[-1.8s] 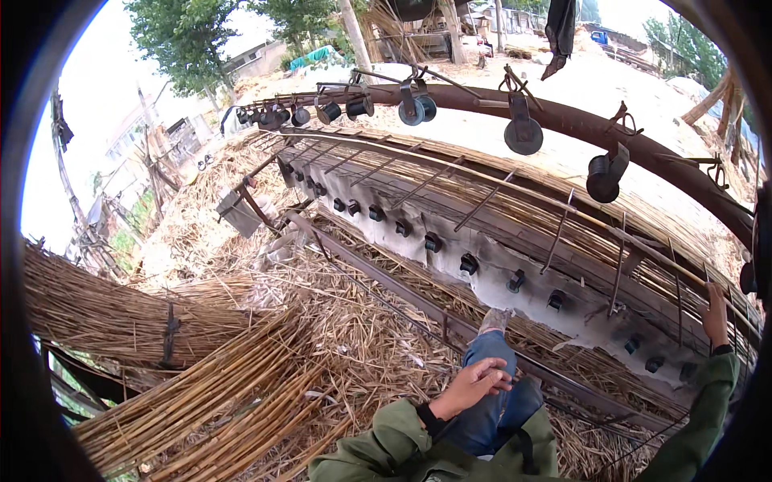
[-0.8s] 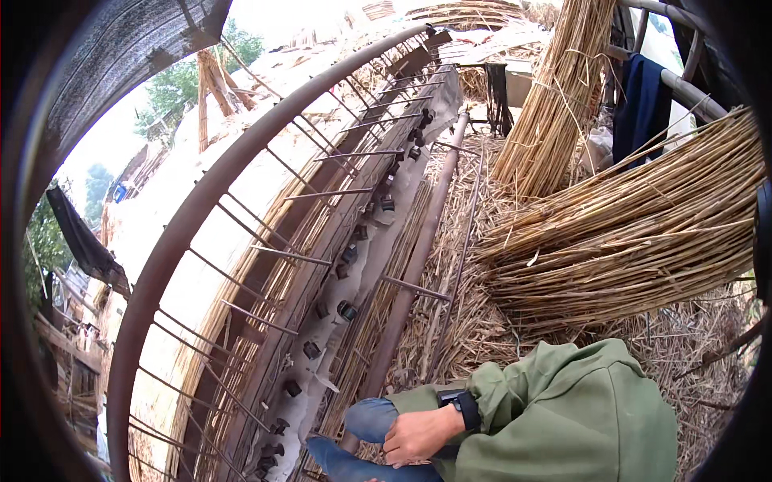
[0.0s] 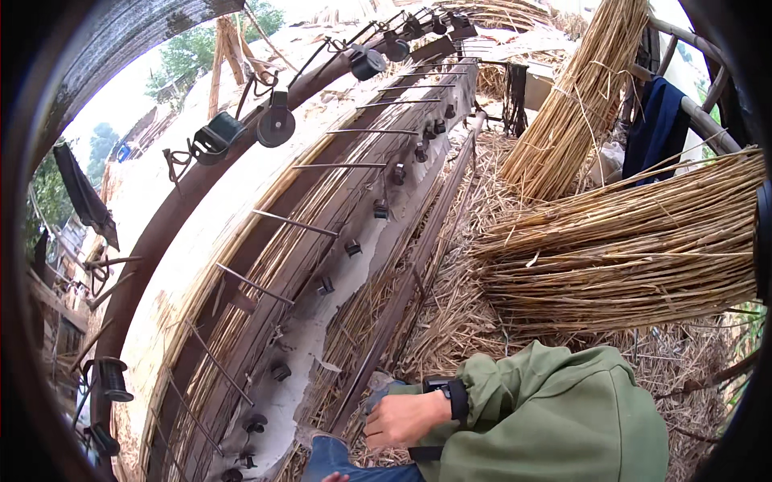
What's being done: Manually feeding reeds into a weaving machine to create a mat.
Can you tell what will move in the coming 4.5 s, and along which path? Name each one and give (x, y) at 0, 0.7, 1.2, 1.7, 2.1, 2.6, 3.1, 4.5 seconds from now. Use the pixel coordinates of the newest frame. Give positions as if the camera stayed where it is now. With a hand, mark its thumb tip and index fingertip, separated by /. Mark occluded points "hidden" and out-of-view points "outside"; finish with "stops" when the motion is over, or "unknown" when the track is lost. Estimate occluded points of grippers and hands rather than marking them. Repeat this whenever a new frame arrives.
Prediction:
left hand: outside/(336, 479) outside outside unknown
right hand: (388, 445)/(381, 437) (241, 415)/(235, 409) unknown

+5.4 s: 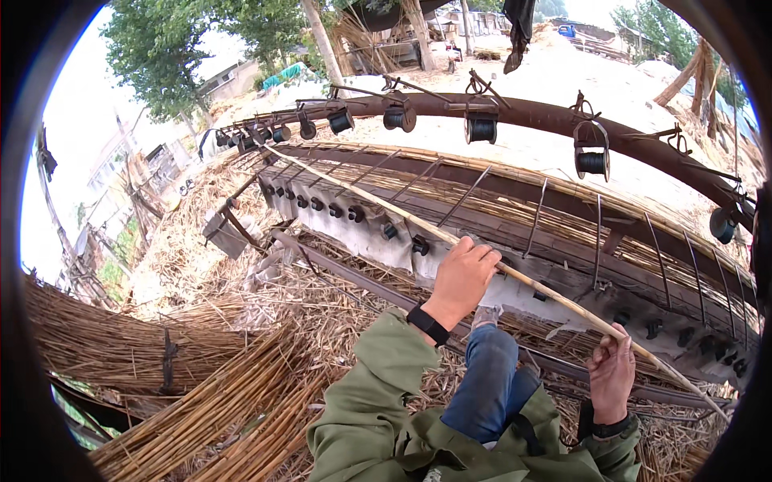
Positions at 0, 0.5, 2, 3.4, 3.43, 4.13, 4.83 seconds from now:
left hand: (494, 271)/(499, 256) (557, 298)/(567, 278) (496, 359)/(499, 344) (493, 382)/(486, 350) (493, 383)/(487, 350) (415, 404)/(407, 389) (188, 471)/(194, 480)
right hand: (630, 337)/(616, 325) (718, 366)/(714, 355) (616, 330)/(610, 336) (571, 362)/(564, 369) (571, 363)/(564, 370) (526, 349)/(523, 354) (469, 369)/(467, 362)

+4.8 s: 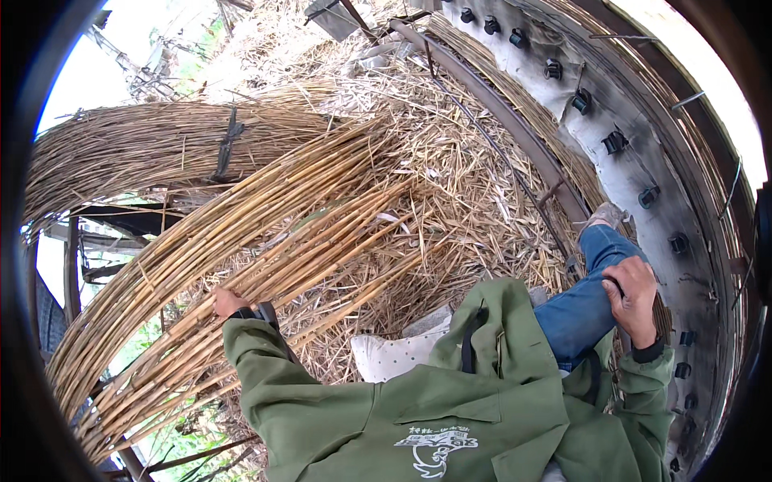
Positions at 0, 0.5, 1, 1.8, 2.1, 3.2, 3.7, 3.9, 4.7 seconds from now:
thick golden reed stalk: hidden (208, 300) (323, 209) hidden hidden (673, 436) (645, 231) (622, 216) (699, 198)
left hand: (214, 281)/(218, 290) (208, 277)/(217, 276) (413, 170)/(406, 174) (545, 201)/(540, 195) (603, 252)/(601, 240) (594, 282)/(606, 272) (661, 231)/(674, 224) (595, 147)/(608, 136) (695, 198)/(708, 196)
right hand: (607, 282)/(612, 274) (605, 284)/(610, 276) (529, 244)/(537, 150) (465, 424)/(521, 314) unknown

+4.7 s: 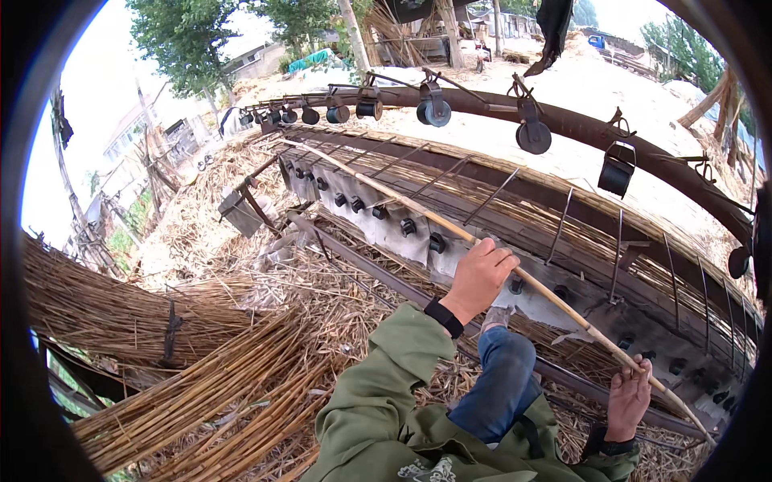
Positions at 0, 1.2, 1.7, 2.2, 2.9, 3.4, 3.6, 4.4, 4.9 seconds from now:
thick golden reed stalk: (513, 266) (644, 261) (683, 267) (677, 267) (691, 252) (685, 236) (683, 244) (567, 207) (668, 255)
left hand: (508, 269)/(516, 260) (473, 274)/(477, 247) (505, 353)/(511, 339) (509, 352)/(515, 343) (504, 351)/(513, 344) (502, 351)/(514, 341) (508, 355)/(520, 345) (505, 359)/(517, 346) (498, 350)/(504, 339)
right hand: (649, 371)/(644, 361) (690, 279)/(684, 277) (676, 262)/(672, 259) (675, 282)/(679, 272) (676, 267)/(693, 254) (680, 259)/(690, 237) (680, 265)/(689, 244) (652, 280)/(659, 253) (607, 351)/(608, 338)

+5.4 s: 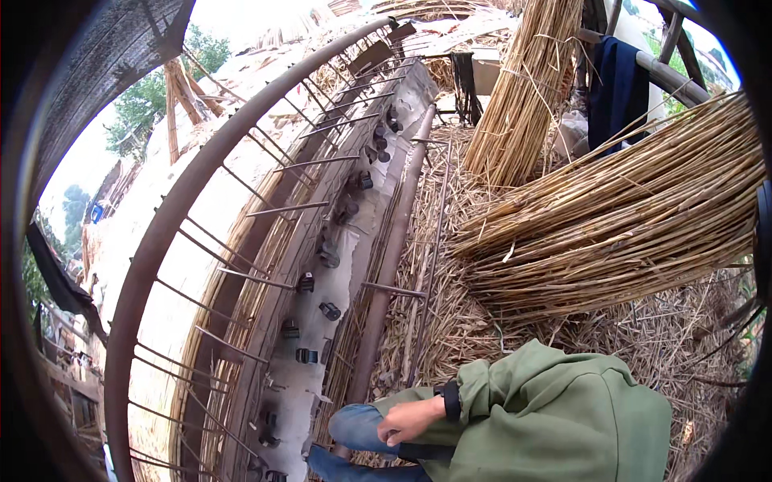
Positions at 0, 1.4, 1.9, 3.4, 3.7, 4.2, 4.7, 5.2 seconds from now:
small bunch of thin reeds: hidden hidden (640, 183) (587, 123) (245, 347) outside outside outside
right hand: (393, 444)/(386, 439) (527, 251)/(527, 249) (615, 178)/(623, 186) (491, 215)/(499, 226) (409, 315)/(411, 315) outside (354, 470)/(348, 470) (331, 460)/(321, 463)

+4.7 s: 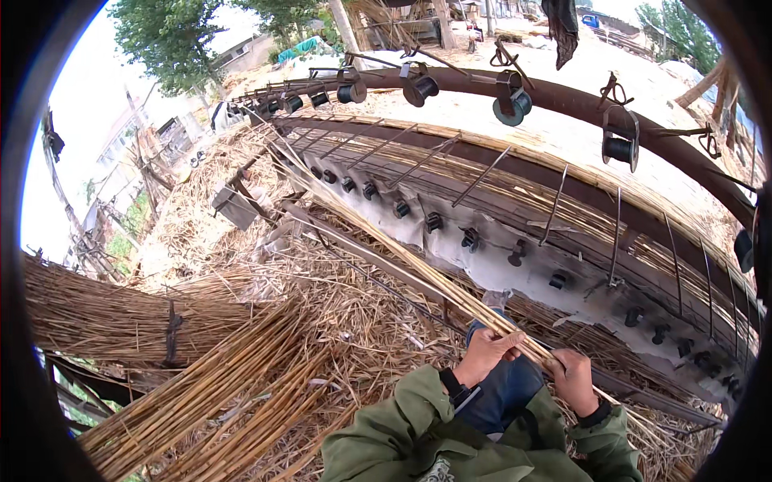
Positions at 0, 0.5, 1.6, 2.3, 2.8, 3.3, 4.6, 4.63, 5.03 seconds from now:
small bunch of thin reeds: (422, 268) (444, 305) (570, 380) (595, 378) (611, 351) (583, 357) (458, 353) (453, 355) (473, 321)
pair of thin pale reeds: hidden (477, 269) (715, 379) (705, 316) (695, 319) (701, 325) (620, 213) (618, 209) (593, 187)
left hand: (520, 335)/(519, 339) (508, 334)/(512, 335) (432, 245)/(444, 260) (491, 272)/(507, 282) (485, 248)/(502, 258) (453, 248)/(461, 261) (419, 303)/(438, 302) (416, 304)/(435, 304) (443, 279)/(459, 281)
right hand: (551, 361)/(553, 356) (580, 348)/(580, 339) (725, 394)/(729, 386) (709, 327)/(711, 325) (700, 329)/(703, 327) (706, 333)/(708, 331) (683, 256)/(685, 246) (682, 256)/(685, 242) (600, 363)/(612, 324)

